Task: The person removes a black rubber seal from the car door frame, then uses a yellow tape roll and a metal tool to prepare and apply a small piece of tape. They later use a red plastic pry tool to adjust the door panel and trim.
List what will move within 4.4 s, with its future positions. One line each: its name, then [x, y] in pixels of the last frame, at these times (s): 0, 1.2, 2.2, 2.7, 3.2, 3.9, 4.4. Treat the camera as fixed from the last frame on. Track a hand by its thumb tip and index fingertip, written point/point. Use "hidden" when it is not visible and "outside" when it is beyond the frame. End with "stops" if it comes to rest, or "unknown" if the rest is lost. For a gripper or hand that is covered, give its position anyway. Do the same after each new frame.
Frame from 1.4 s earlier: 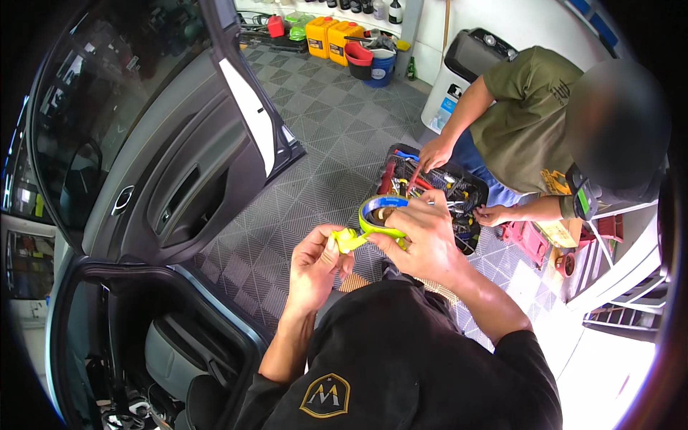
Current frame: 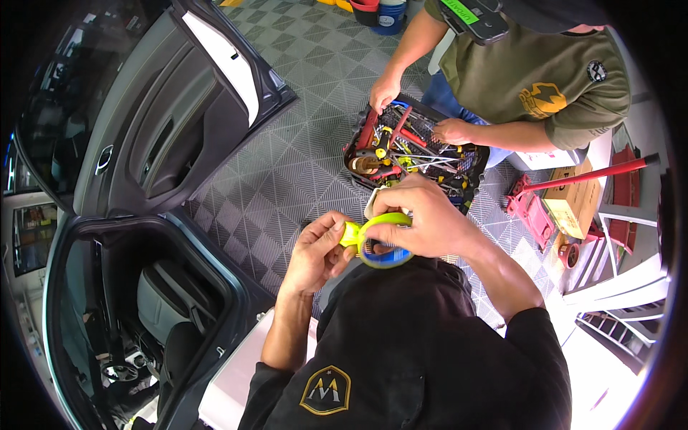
yellow tape roll: [386, 240] [383, 170] stops
small part wrapped in yellow tape: [350, 234] [313, 241] [311, 214] [320, 225] [335, 240] [327, 237] [337, 248]
silver pen with black ends: hidden hidden hidden [418, 223] [397, 234] [377, 205] [413, 252]
left hand: [337, 217]/[349, 228] [324, 236]/[324, 248] [306, 217]/[321, 201] [322, 233]/[316, 205] [353, 255]/[329, 215] [341, 252]/[328, 215] [354, 263]/[339, 226]
right hand: [372, 225]/[385, 218] [402, 204]/[405, 193] [389, 221]/[393, 216] [419, 210]/[416, 216] [382, 242]/[378, 227] [374, 222]/[363, 185] [393, 271]/[365, 258]

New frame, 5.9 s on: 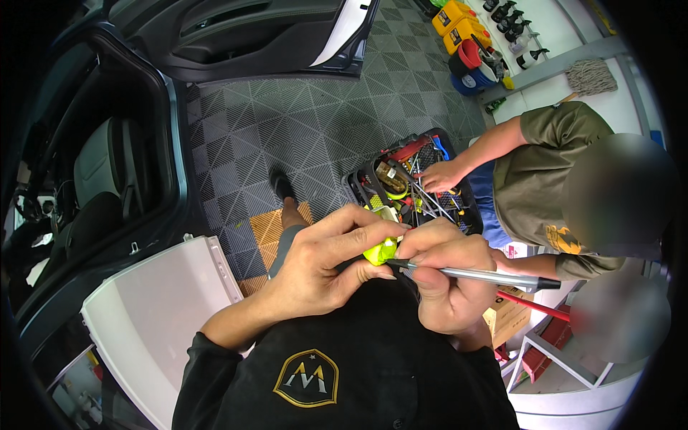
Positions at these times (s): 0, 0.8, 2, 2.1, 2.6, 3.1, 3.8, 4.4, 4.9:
silver pen with black ends: [473, 275] [488, 256] [497, 264] [495, 264] [488, 267] [487, 270] [484, 278] [483, 285] [479, 296]
left hand: [396, 281]/[398, 229] [396, 276]/[401, 226] [393, 277]/[400, 217] [391, 275]/[400, 216] [389, 272]/[396, 214] [384, 270]/[391, 210] [384, 273]/[387, 205] [369, 270]/[375, 207] [364, 272]/[378, 214]
right hand: [407, 280]/[420, 257] [423, 267]/[433, 243] [439, 273]/[451, 245] [437, 275]/[447, 246] [424, 273]/[437, 246] [435, 277]/[448, 248] [432, 290]/[452, 251] [438, 298]/[452, 258] [435, 305]/[451, 265]

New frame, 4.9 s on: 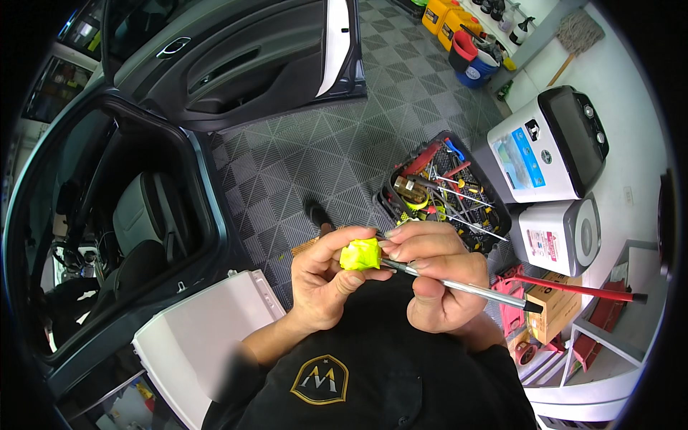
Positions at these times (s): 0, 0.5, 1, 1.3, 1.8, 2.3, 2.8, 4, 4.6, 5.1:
small part wrapped in yellow tape: [360, 255] [364, 253] [361, 248] [362, 251] [371, 220] [400, 250] hidden hidden hidden hidden
silver pen with black ends: [461, 286] [466, 285] [459, 287] [463, 282] [486, 233] [462, 255] [464, 273] [449, 229] [464, 230] [468, 217]
larger lump wrapped in yellow tape: hidden hidden hidden hidden hidden hidden hidden [411, 226] [417, 224] [419, 239]
left hand: [358, 277]/[368, 226] [362, 277]/[370, 224] [361, 271]/[366, 220] [360, 275]/[367, 223] [376, 233]/[375, 202] [400, 256]/[401, 242] [406, 253]/[407, 249] [397, 212]/[405, 229] [407, 242]/[415, 209] [423, 269]/[424, 216]
right hand: [414, 298]/[428, 260] [414, 296]/[428, 255] [404, 292]/[418, 256] [410, 298]/[420, 258] [469, 224]/[459, 220] [448, 253]/[447, 259] [452, 271]/[454, 277] [422, 234]/[422, 218] [426, 242]/[424, 228] [432, 238]/[429, 231]

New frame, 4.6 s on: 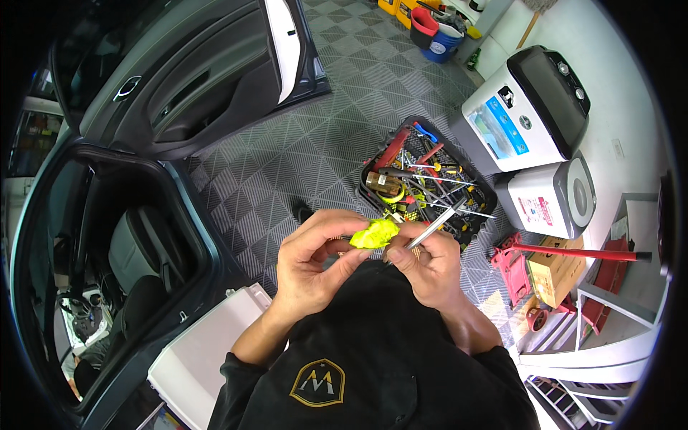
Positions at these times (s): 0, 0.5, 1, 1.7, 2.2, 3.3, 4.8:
silver pen with black ends: [428, 231] [430, 216] [410, 207] [480, 268] [453, 289] [449, 295] [448, 276]
larger lump wrapped in yellow tape: [374, 234] [380, 249] [375, 256] [362, 247] [360, 255] [353, 249] [352, 235]
left hand: [366, 255]/[366, 222] [388, 279]/[380, 226] [400, 281]/[367, 240] [379, 264]/[370, 215] [378, 274]/[369, 229] [368, 269]/[360, 224] [366, 253]/[356, 211]
right hand: [388, 252]/[385, 235] [392, 247]/[391, 238] [380, 238]/[381, 241] [416, 270]/[431, 252] [388, 274]/[409, 262] [388, 277]/[404, 265] [388, 257]/[403, 243]

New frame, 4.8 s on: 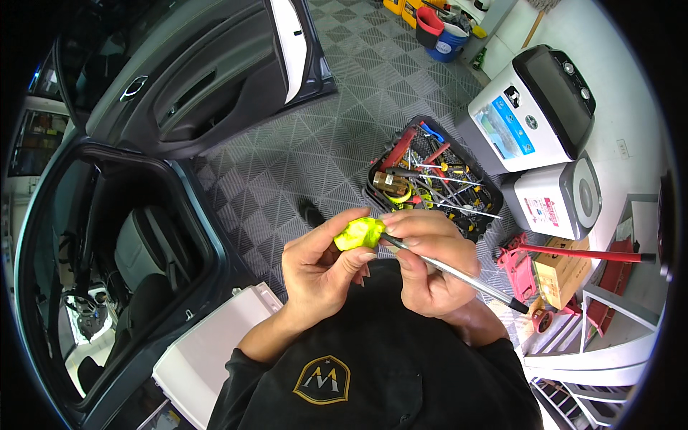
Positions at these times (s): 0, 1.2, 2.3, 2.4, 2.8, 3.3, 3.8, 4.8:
silver pen with black ends: [455, 273] [448, 286] [453, 257] [447, 265] [458, 273] [460, 285] [446, 240] [441, 239]
larger lump wrapped in yellow tape: [359, 233] [356, 238] [398, 236] hidden hidden hidden hidden hidden
yellow taped part with white tip: hidden hidden hidden hidden hidden hidden [388, 225] [365, 252]
left hand: [373, 251]/[364, 209] [345, 248]/[370, 218] [394, 244]/[397, 233] [392, 243]/[394, 233] [395, 237]/[397, 233] [395, 248]/[397, 243] [371, 225]/[387, 210] [345, 217]/[386, 255]
right hand: [394, 255]/[410, 240] [382, 265]/[398, 257] [434, 253]/[436, 248] [428, 260]/[431, 255] [440, 268]/[443, 264] [442, 279]/[444, 275] [428, 240]/[429, 238] [422, 238]/[423, 236]

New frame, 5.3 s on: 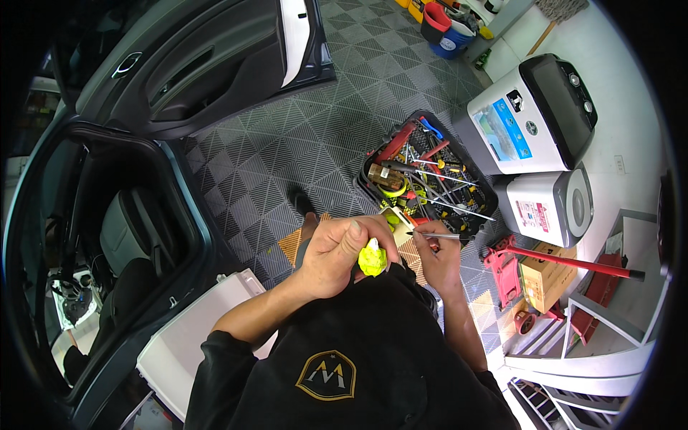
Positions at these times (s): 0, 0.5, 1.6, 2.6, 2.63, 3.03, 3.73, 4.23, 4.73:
silver pen with black ends: [439, 235] [437, 238] hidden hidden hidden hidden [454, 285] hidden hidden
yellow taped part with white tip: [372, 258] [379, 268] [356, 259] [373, 229] [375, 231] hidden hidden hidden hidden
left hand: [356, 224]/[393, 257] [367, 236]/[396, 264] [329, 226]/[379, 254] [376, 216]/[372, 223] [377, 220]/[372, 226] [363, 220]/[360, 227] [291, 230]/[292, 240] [272, 225]/[270, 228] [235, 203]/[237, 209]
right hand: [417, 235]/[418, 232] [415, 237]/[415, 233] outside outside outside outside [426, 270]/[420, 267] [400, 244]/[407, 239] [405, 228]/[406, 229]

